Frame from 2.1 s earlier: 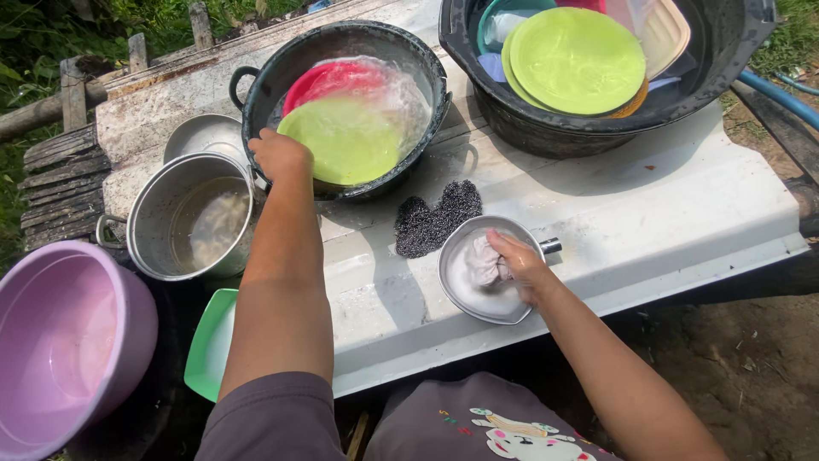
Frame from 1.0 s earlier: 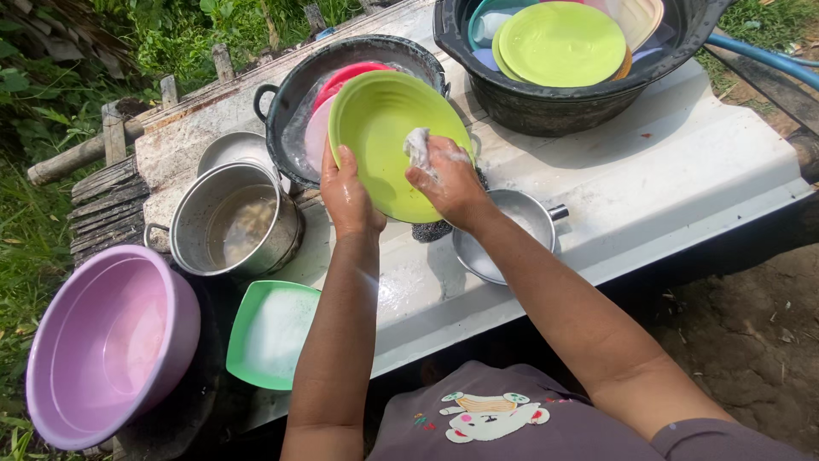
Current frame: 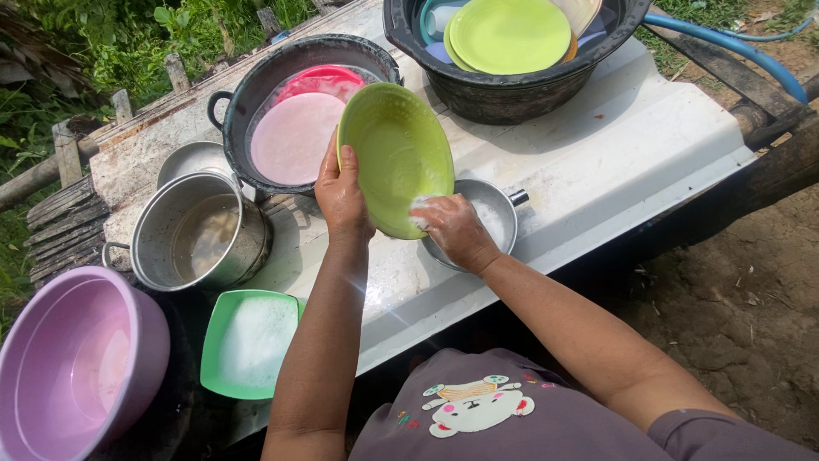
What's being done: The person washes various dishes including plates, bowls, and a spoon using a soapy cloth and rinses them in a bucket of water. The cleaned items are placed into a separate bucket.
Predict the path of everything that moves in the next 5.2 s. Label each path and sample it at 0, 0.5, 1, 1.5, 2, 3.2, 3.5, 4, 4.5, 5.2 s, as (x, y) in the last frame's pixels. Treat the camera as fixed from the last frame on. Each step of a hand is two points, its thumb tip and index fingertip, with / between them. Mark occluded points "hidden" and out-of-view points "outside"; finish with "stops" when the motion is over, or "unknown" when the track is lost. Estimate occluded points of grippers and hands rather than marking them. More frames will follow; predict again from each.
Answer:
lime green plastic plate: (397, 159) (396, 168) (423, 183) (442, 200) (456, 220) (455, 185) (432, 206) (399, 164) (394, 166) (400, 200)
soapy white cloth: (425, 211) (410, 203) (451, 176) (461, 157) (435, 164) (391, 176) (429, 144) (431, 160) (405, 155) (446, 137)
left hand: (351, 148)/(348, 128) (345, 162)/(345, 140) (361, 172)/(372, 155) (376, 176)/(392, 163) (376, 168)/(401, 159) (404, 183)/(414, 166) (413, 219)/(417, 198) (347, 176)/(369, 165) (327, 182)/(365, 165) (347, 224)/(363, 209)
right hand: (423, 229)/(416, 217) (416, 208)/(407, 193) (432, 199)/(426, 160) (433, 185)/(438, 138) (403, 204)/(401, 151) (409, 134)/(402, 131) (422, 117)/(425, 117) (430, 148)/(435, 113) (408, 161)/(407, 131) (420, 151)/(430, 142)

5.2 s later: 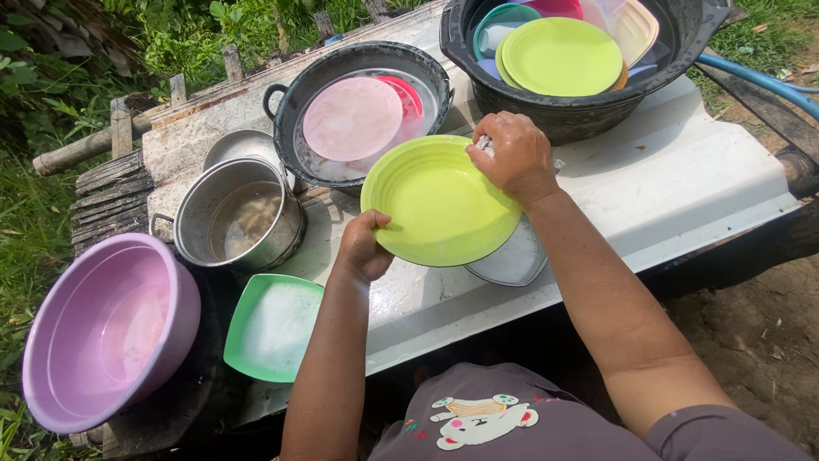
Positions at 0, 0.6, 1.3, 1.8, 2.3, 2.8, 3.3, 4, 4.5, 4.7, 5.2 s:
lime green plastic plate: (439, 201) (463, 213) (408, 184) (401, 177) (354, 130) (368, 147) (386, 163) (325, 44) (364, 71) (381, 80) (407, 93)
soapy white cloth: (486, 147) (457, 149) (437, 143) (391, 223) (447, 222) (492, 244) stops
left hand: (386, 218)/(402, 206) (435, 252)/(422, 194) (372, 204)/(366, 189) (343, 188)/(360, 174) (320, 143)/(307, 124) (336, 165)/(321, 160) (352, 178)/(349, 177) (276, 14)/(259, 23) (302, 48)/(305, 62) (319, 55)/(323, 72) (359, 82)/(352, 88)
right hand: (468, 156)/(479, 148) (429, 128)/(435, 137) (437, 160)/(442, 143) (411, 227)/(398, 209) (453, 224)/(448, 211) (414, 132)/(413, 125) (403, 134)/(406, 114) (379, 123)/(386, 117) (404, 88)/(402, 81) (420, 94)/(421, 80) (445, 104)/(451, 86)

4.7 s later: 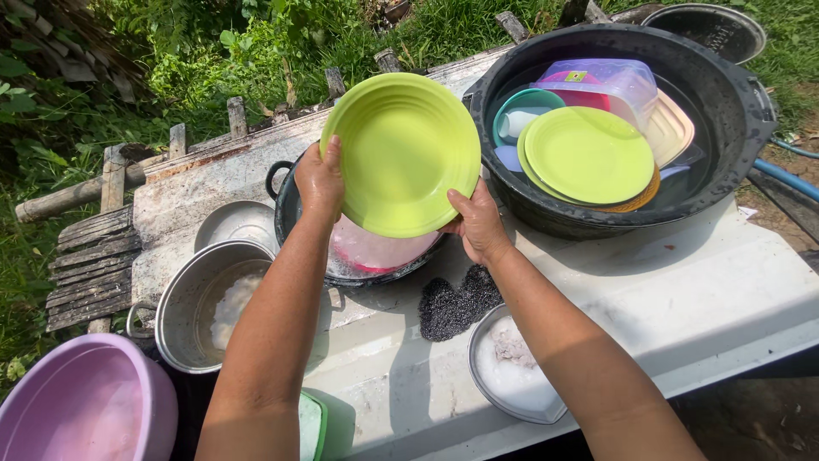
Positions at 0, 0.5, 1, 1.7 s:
lime green plastic plate: (402, 155) (429, 168) (550, 149) (598, 150)
pale pink plastic plate: (381, 246) (381, 246) (386, 216) (348, 195)
left hand: (336, 137)/(339, 150) (379, 163)/(370, 166) (362, 226)/(329, 205) (318, 194)/(313, 185)
right hand: (451, 190)/(451, 169) (479, 203)/(485, 178) (585, 172)/(568, 159) (504, 352)/(509, 327)

